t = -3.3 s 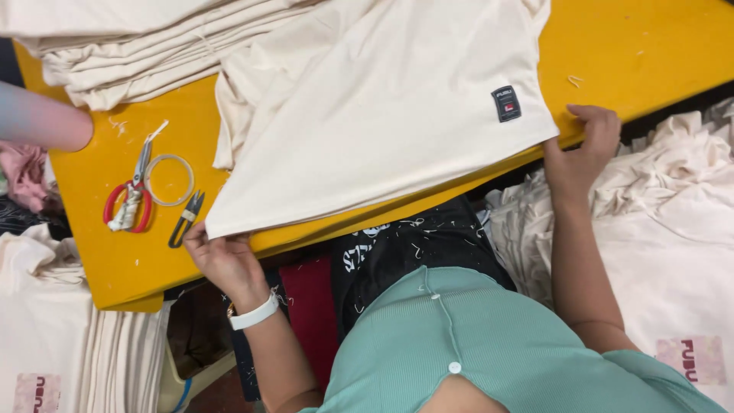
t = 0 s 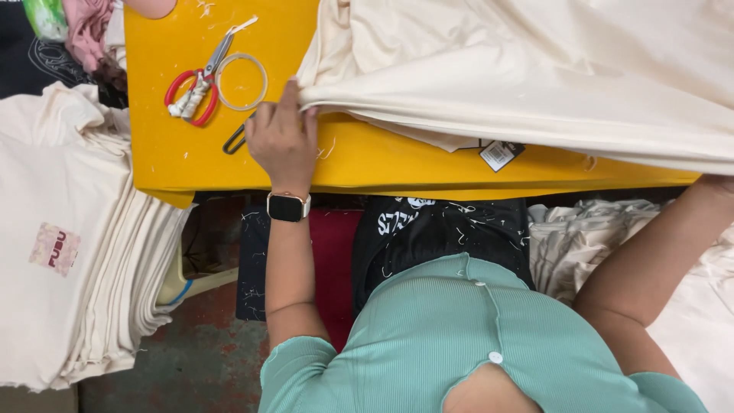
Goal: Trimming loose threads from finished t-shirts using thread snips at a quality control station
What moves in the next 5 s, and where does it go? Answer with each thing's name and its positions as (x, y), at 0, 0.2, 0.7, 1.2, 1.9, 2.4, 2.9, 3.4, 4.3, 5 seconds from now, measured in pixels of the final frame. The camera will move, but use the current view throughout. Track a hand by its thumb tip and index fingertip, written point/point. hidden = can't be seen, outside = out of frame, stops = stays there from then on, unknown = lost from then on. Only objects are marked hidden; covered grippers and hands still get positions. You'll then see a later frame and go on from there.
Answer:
cream t-shirt: (516, 75) (517, 76) (520, 81) (504, 76) (502, 74) (498, 69) (513, 77) (502, 64) (511, 48) (508, 56)
red-handled scissors: (202, 81) (202, 81) (202, 81) (202, 81) (202, 81) (202, 81) (198, 90) (434, 113) (513, 105) (470, 151)
left hand: (316, 106)/(291, 82) (288, 99)/(270, 72) (274, 98)/(256, 66) (271, 100)/(256, 68) (385, 115)/(401, 104) (256, 60)/(251, 21) (213, 103)/(184, 98) (466, 129)/(452, 81) (523, 120)/(511, 108) (445, 180)/(456, 139)

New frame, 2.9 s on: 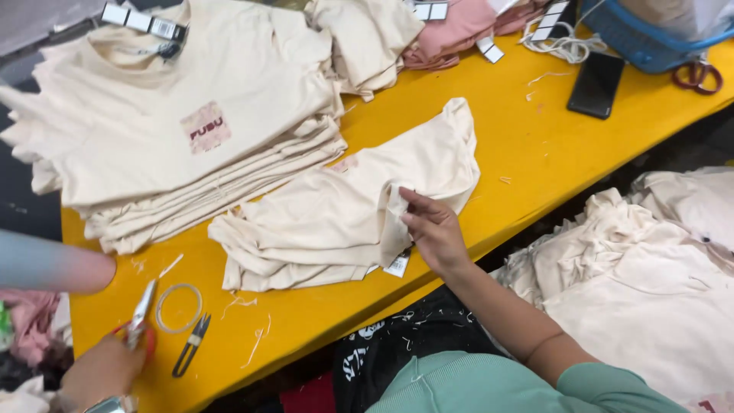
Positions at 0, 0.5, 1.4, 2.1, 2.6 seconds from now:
cream t-shirt: (350, 209) (341, 204) (340, 194) (340, 199) (340, 202)
red-handled scissors: (136, 327) (298, 258) (343, 229) (348, 265) (351, 266)
left hand: (152, 331)/(126, 340) (330, 255)/(300, 234) (359, 232)/(344, 230) (347, 292)/(337, 262) (349, 294)/(341, 265)
right hand: (402, 220)/(404, 192) (382, 220)/(392, 184) (379, 227)/(387, 194) (385, 233)/(392, 192) (384, 232)/(391, 193)

